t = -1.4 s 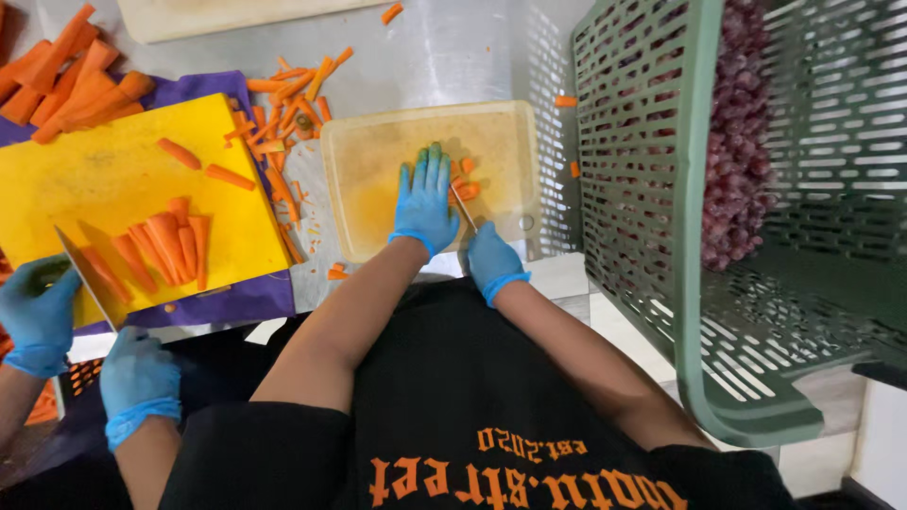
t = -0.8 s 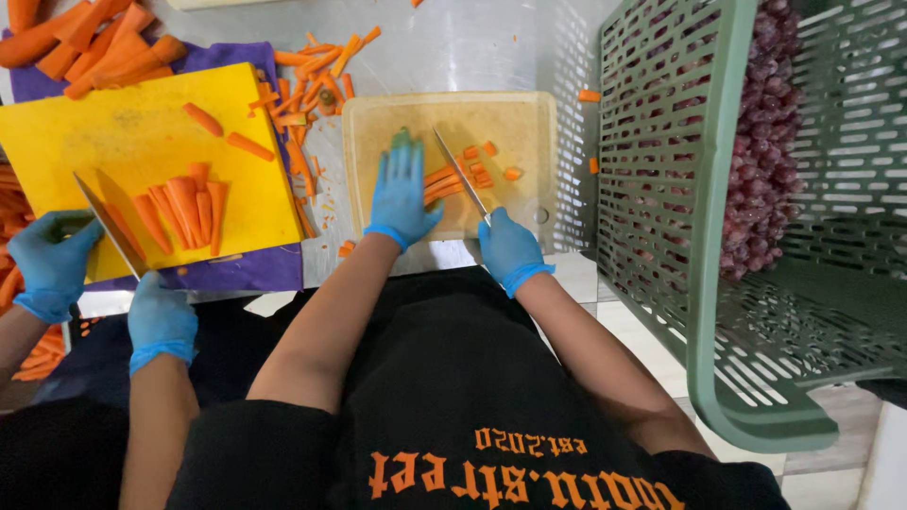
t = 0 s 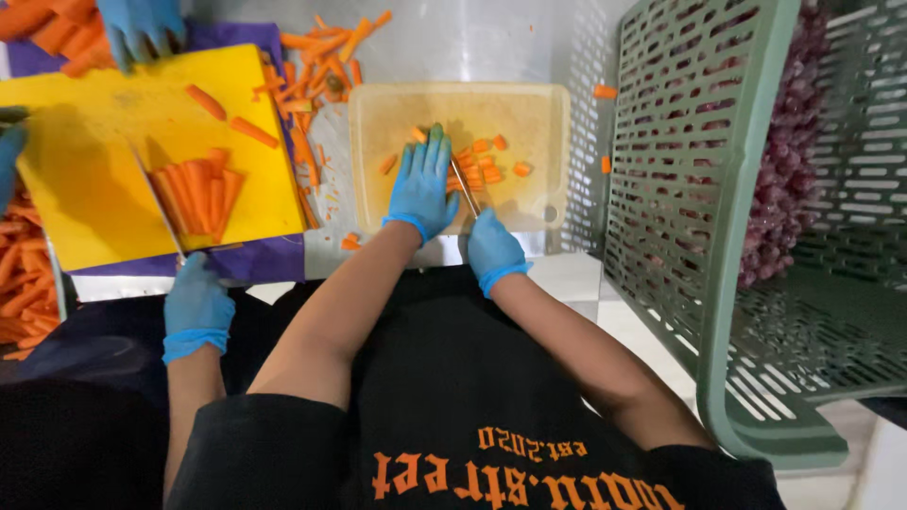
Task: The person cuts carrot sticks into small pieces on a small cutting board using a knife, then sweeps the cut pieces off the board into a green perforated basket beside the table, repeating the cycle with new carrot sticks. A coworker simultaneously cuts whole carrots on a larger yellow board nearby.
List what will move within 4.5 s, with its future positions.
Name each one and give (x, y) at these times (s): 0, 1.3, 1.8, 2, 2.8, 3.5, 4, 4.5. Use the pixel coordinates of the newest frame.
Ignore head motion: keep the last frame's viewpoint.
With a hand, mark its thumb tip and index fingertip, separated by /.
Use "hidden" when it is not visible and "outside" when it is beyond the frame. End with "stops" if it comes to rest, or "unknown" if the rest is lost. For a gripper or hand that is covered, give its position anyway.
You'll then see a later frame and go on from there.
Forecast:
kitchen knife: (471, 201) (484, 196) (516, 189) (507, 193) (462, 202) (560, 182) (550, 186) (514, 177)
bunch of carrot sticks: (465, 171) (475, 157) (472, 160) (472, 160) (468, 157) (466, 150) (486, 131) (497, 115)
bunch of carrot sticks: (208, 195) (208, 195) (208, 195) (208, 195) (208, 195) (208, 195) (208, 195) (160, 168)
left hand: (454, 196)/(442, 136) (441, 178)/(435, 123) (445, 117)/(450, 94) (456, 129)/(458, 114) (433, 180)/(432, 159) (471, 190)/(426, 125) (497, 150)/(470, 107) (265, 176)/(205, 153)
right hand: (475, 229)/(486, 224) (488, 218)/(488, 217) (514, 213)/(513, 225) (513, 220)/(518, 225) (475, 229)/(484, 225) (556, 208)/(551, 217) (542, 216)/(552, 229) (518, 200)/(517, 210)

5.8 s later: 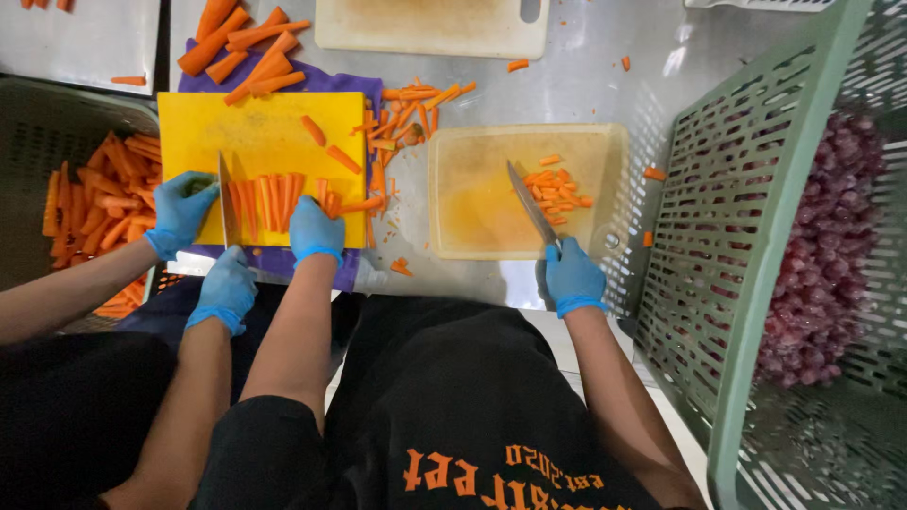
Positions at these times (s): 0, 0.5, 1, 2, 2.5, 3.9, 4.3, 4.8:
kitchen knife: (543, 227) (560, 224) (550, 233) (543, 234) (543, 225) (546, 232) (541, 226) (521, 228)
bunch of carrot sticks: (320, 201) (312, 193) (372, 184) (480, 214) (497, 203) stops
left hand: (337, 217)/(316, 208) (328, 204)/(313, 198) (380, 193)/(361, 170) (476, 239)/(470, 205) (489, 226)/(495, 198) (502, 226)/(499, 201) (504, 229)/(499, 184) (500, 230)/(495, 193)
right hand: (551, 246)/(562, 250) (562, 246)/(572, 244) (557, 254)/(566, 255) (550, 266)/(561, 264) (550, 255)/(560, 254) (549, 261)/(556, 257) (546, 256)/(554, 248) (528, 263)/(537, 257)

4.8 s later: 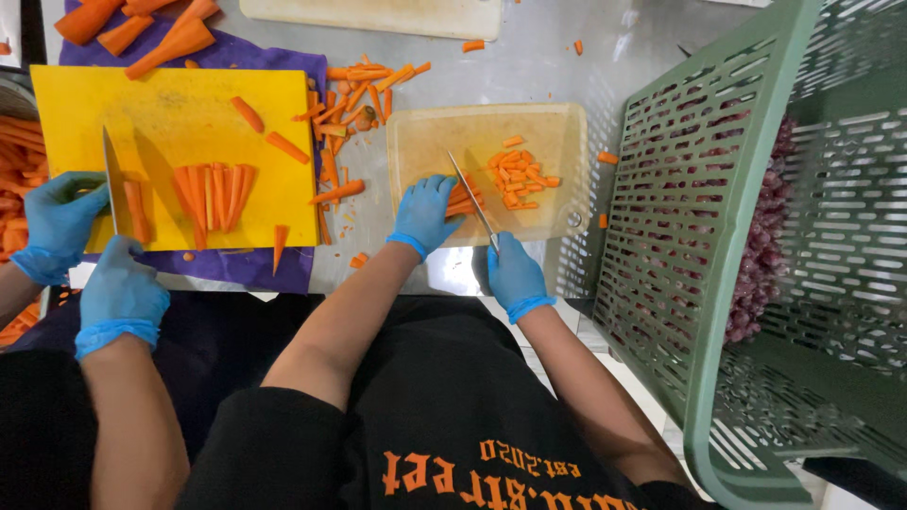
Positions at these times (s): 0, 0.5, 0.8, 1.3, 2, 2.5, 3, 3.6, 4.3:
kitchen knife: (482, 215) (482, 221) (490, 230) (507, 237) (501, 230) (489, 218) (480, 216) (473, 222) (474, 220)
left hand: (460, 218)/(453, 180) (461, 221)/(453, 161) (453, 202)/(447, 182) (441, 186)/(440, 167) (463, 229)/(458, 172) (465, 224)/(449, 170) (461, 220)/(449, 177) (462, 223)/(458, 164) (460, 218)/(467, 156)
right hand: (490, 250)/(498, 244) (492, 251)/(499, 244) (492, 254)/(482, 253) (520, 269)/(529, 263) (505, 260)/(516, 257) (493, 251)/(503, 247) (487, 248)/(494, 241) (481, 249)/(489, 237) (471, 244)/(487, 239)

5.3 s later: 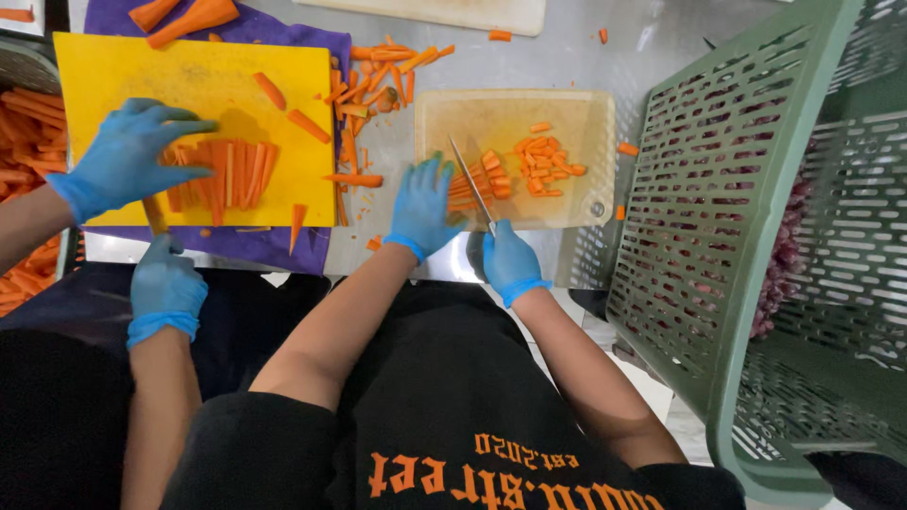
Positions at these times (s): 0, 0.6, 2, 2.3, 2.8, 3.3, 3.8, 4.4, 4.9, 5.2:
kitchen knife: (482, 205) (484, 206) (469, 202) (470, 209) (462, 212) (551, 219) (537, 230) (527, 212) (533, 209) (507, 224)
bunch of carrot sticks: (475, 183) (479, 183) (479, 175) (481, 174) (483, 172) (487, 171) (529, 149) (541, 146) stops
bunch of carrot sticks: (230, 174) (230, 174) (230, 174) (230, 174) (230, 174) (230, 174) (230, 174) (230, 174) (265, 182) (314, 182)
left hand: (461, 217)/(444, 164) (470, 214)/(445, 155) (456, 206)/(440, 171) (451, 208)/(439, 175) (441, 208)/(447, 156) (486, 193)/(454, 142) (520, 182)/(513, 141) (415, 191)/(407, 150) (362, 205)/(316, 155) (352, 177)/(305, 143)
right hand: (486, 235)/(496, 232) (491, 241)/(493, 246) (476, 235)/(488, 231) (479, 242)/(487, 239) (468, 239)/(479, 229) (539, 243)/(535, 249) (531, 256)/(537, 263) (528, 241)/(525, 248) (530, 235)/(526, 243) (517, 245)/(525, 241)

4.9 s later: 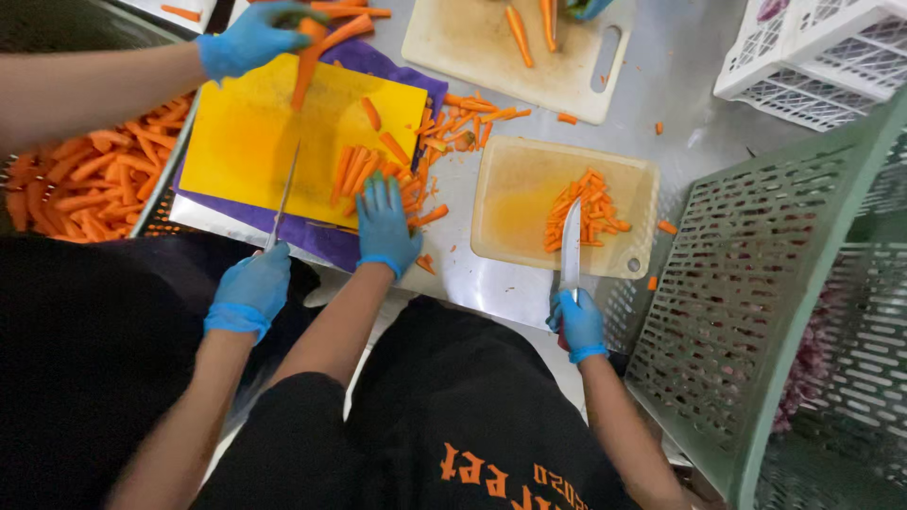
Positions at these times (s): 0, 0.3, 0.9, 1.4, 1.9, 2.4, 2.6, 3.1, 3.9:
kitchen knife: (570, 269) (543, 277) (558, 276) (571, 266) (563, 270) (570, 262) (567, 263) (562, 253) (566, 243)
bunch of carrot sticks: (383, 181) (418, 193) (466, 156) (563, 199) (556, 195) stops
left hand: (417, 230)/(391, 179) (415, 205)/(384, 167) (433, 190)/(414, 165) (540, 251)/(532, 217) (534, 260)/(526, 198) (543, 255)/(533, 197) (541, 255)/(532, 196) (548, 247)/(535, 195) (541, 251)/(538, 199)
right hand: (563, 292)/(557, 299) (550, 299)/(557, 297) (566, 296)/(574, 295) (572, 292)/(583, 301) (562, 296)/(573, 300) (568, 287)/(580, 288) (564, 288)/(574, 291) (561, 279)/(570, 283) (565, 270)/(575, 274)

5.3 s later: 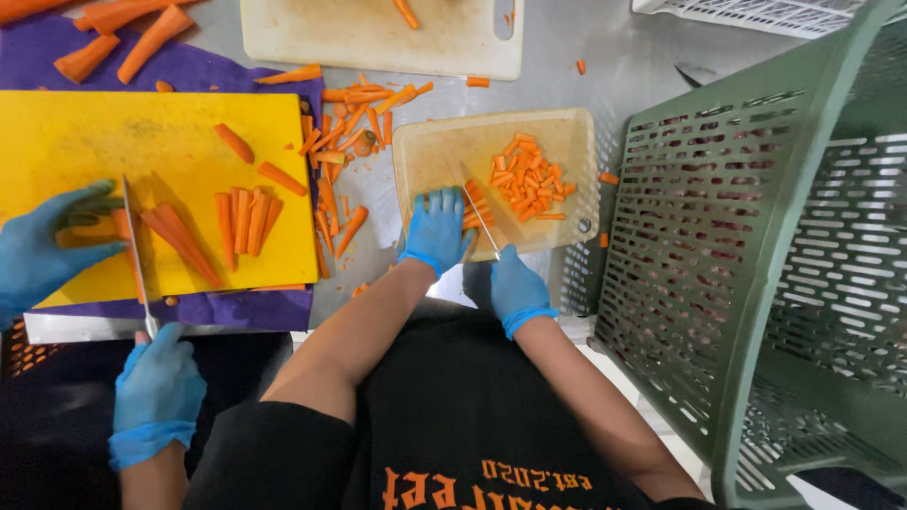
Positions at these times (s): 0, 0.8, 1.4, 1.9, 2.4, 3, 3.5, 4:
kitchen knife: (486, 231) (502, 214) (508, 222) (494, 233) (485, 238) (467, 245) (457, 239) (472, 243)
bunch of carrot sticks: (469, 208) (467, 206) (476, 215) (460, 223) (456, 221) (456, 223) (455, 224) (460, 216)
left hand: (473, 232)/(455, 190) (474, 226)/(457, 185) (485, 231)/(475, 195) (465, 250)/(440, 196) (458, 244)/(444, 201) (456, 249)/(441, 211) (453, 252)/(441, 221) (453, 246)/(440, 211)
right hand: (497, 266)/(505, 255) (510, 237)/(521, 232) (515, 247)/(523, 243) (500, 263)/(510, 257) (489, 268)/(499, 258) (476, 278)/(487, 274) (471, 277)/(479, 274) (476, 273)/(489, 269)

